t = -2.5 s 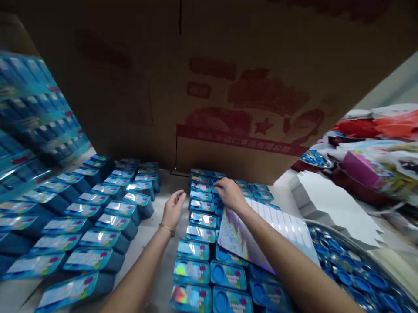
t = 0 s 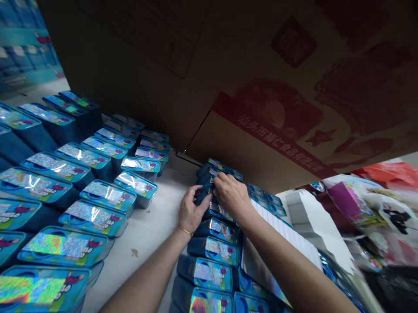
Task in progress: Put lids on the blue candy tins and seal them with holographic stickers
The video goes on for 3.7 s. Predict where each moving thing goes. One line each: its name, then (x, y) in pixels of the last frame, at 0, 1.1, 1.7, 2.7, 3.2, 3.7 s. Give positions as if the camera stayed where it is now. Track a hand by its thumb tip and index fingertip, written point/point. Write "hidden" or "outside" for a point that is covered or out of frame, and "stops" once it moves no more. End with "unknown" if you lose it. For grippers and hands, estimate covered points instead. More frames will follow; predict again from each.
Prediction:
holographic sticker strip: (216, 184) (216, 186) (217, 184) (221, 182) (231, 183) outside
left hand: (210, 196)/(204, 187) (211, 196)/(209, 188) (211, 193)/(208, 180) (217, 178)/(216, 179) (248, 201)/(232, 200) outside
right hand: (216, 186)/(216, 188) (218, 183)/(218, 184) (224, 183)/(221, 182) (236, 196)/(231, 198) (270, 208)/(254, 194) unknown

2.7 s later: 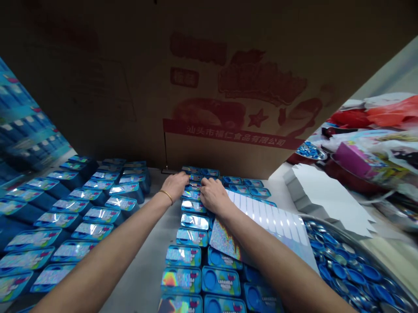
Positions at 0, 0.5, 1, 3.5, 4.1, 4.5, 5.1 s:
holographic sticker sheet: (265, 230) (265, 230) (265, 230) (270, 237) outside outside hidden
holographic sticker strip: (194, 184) (163, 185) outside hidden hidden hidden hidden
left hand: (188, 182)/(189, 183) (166, 191)/(166, 194) outside (240, 231)/(231, 207) unknown
right hand: (202, 192)/(203, 194) (200, 192)/(194, 185) outside (337, 270)/(334, 244) outside unknown

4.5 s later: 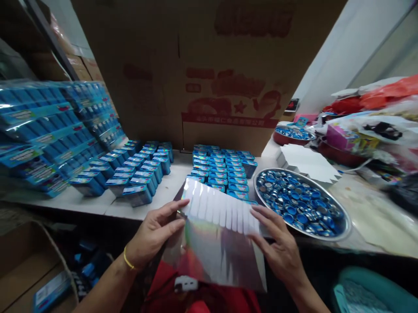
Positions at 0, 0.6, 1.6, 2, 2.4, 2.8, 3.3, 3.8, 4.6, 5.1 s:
holographic sticker sheet: (217, 233) (195, 256) (211, 227) (253, 207) (236, 191) (225, 185) (210, 170) (210, 170) (210, 170) (252, 168)
holographic sticker strip: hidden hidden hidden hidden (204, 170) (199, 157) (192, 145) (194, 147) (198, 145) (200, 153)
left hand: (185, 222)/(186, 201) (195, 237)/(201, 224) (180, 188)/(178, 193) (210, 168)/(210, 174) (207, 161)/(206, 166) (198, 161)/(199, 167) (185, 144)/(188, 147) (191, 148)/(189, 147) (187, 151)/(187, 151) (193, 188)/(190, 171)
right hand: (250, 231)/(251, 208) (199, 237)/(197, 237) (256, 209)/(256, 219) (265, 162)/(267, 166) (206, 166)/(202, 165) (204, 155)/(202, 159) (197, 144)/(197, 148) (201, 148)/(199, 151) (207, 148)/(203, 146) (264, 146)/(257, 145)

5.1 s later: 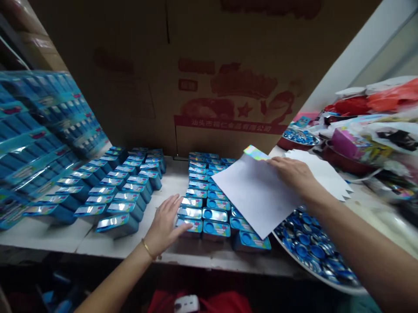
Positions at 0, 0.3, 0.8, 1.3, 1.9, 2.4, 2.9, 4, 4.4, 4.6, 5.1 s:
holographic sticker sheet: (260, 190) (279, 188) (279, 188) (279, 188) (279, 188) (279, 188) (287, 190) (294, 275) (284, 257) (274, 244) (235, 197)
bunch of blue candy tins: (191, 213) (192, 207) (182, 206) (153, 205) stops
bunch of blue candy tins: (198, 170) (198, 170) (198, 170) (196, 172) (193, 174) (181, 169) (168, 163) stops
holographic sticker strip: hidden hidden hidden hidden hidden hidden hidden hidden hidden (258, 195) (224, 156)
left hand: (190, 225)/(185, 198) (208, 225)/(203, 199) (186, 235)/(189, 203) (164, 227)/(164, 195) (195, 158)/(198, 155) unknown
right hand: (277, 165)/(267, 163) (223, 198)/(221, 185) (176, 199)/(184, 187) (183, 187)/(187, 163) (188, 180)/(192, 161) (213, 161)/(212, 144) (358, 189)/(340, 179) (306, 221)/(294, 211) (270, 200)/(261, 194) (264, 198)/(255, 194) (235, 149)/(233, 151)

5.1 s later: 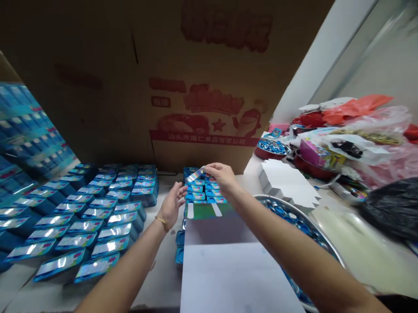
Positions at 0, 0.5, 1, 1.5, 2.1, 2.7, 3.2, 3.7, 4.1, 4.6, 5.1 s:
holographic sticker sheet: (232, 256) (232, 256) (232, 256) (216, 248) (220, 247) (220, 247) (220, 247) (220, 247) (219, 245) (213, 223) (190, 167)
holographic sticker strip: (195, 176) (186, 167) (184, 161) (183, 212) (171, 195) (176, 161) (184, 166) (188, 166) stops
holographic sticker strip: hidden hidden hidden hidden hidden hidden hidden hidden hidden (197, 193) (191, 170)
left hand: (181, 186)/(184, 183) (182, 167)/(179, 163) (184, 160)/(183, 157) (178, 213)/(175, 197) (165, 191)/(168, 183) (171, 158)/(171, 158) (180, 166)/(179, 164) (180, 172)/(179, 170) (191, 201)/(193, 193) (193, 195)/(194, 194) (183, 166)/(184, 170)
right hand: (205, 168)/(205, 170) (193, 165)/(193, 166) (205, 176)/(203, 170) (225, 231)/(218, 213) (181, 201)/(181, 198) (183, 162)/(182, 165) (192, 167)/(190, 166) (194, 165)/(195, 164) (203, 204)/(203, 189) (202, 197)/(197, 195) (197, 163)/(197, 167)

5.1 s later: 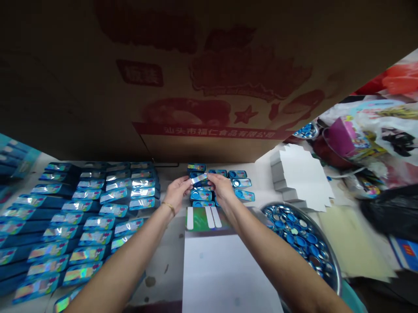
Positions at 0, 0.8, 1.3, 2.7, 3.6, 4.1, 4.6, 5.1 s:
holographic sticker sheet: (225, 261) (225, 261) (225, 261) (225, 261) (225, 261) (224, 267) (214, 282) (211, 276)
holographic sticker strip: hidden hidden hidden hidden hidden (196, 207) (199, 210) (195, 198)
left hand: (190, 180)/(190, 178) (191, 173)/(190, 172) (188, 173)/(186, 169) (191, 187)/(192, 184) (189, 184)/(187, 186) (201, 211)/(198, 205) (192, 214)/(192, 214) (187, 195)/(187, 199)
right hand: (208, 174)/(207, 174) (203, 172)/(203, 172) (203, 175)/(202, 176) (208, 183)/(206, 184) (209, 190)/(205, 185) (204, 212)/(199, 201) (207, 208)/(205, 212) (202, 197)/(203, 202)

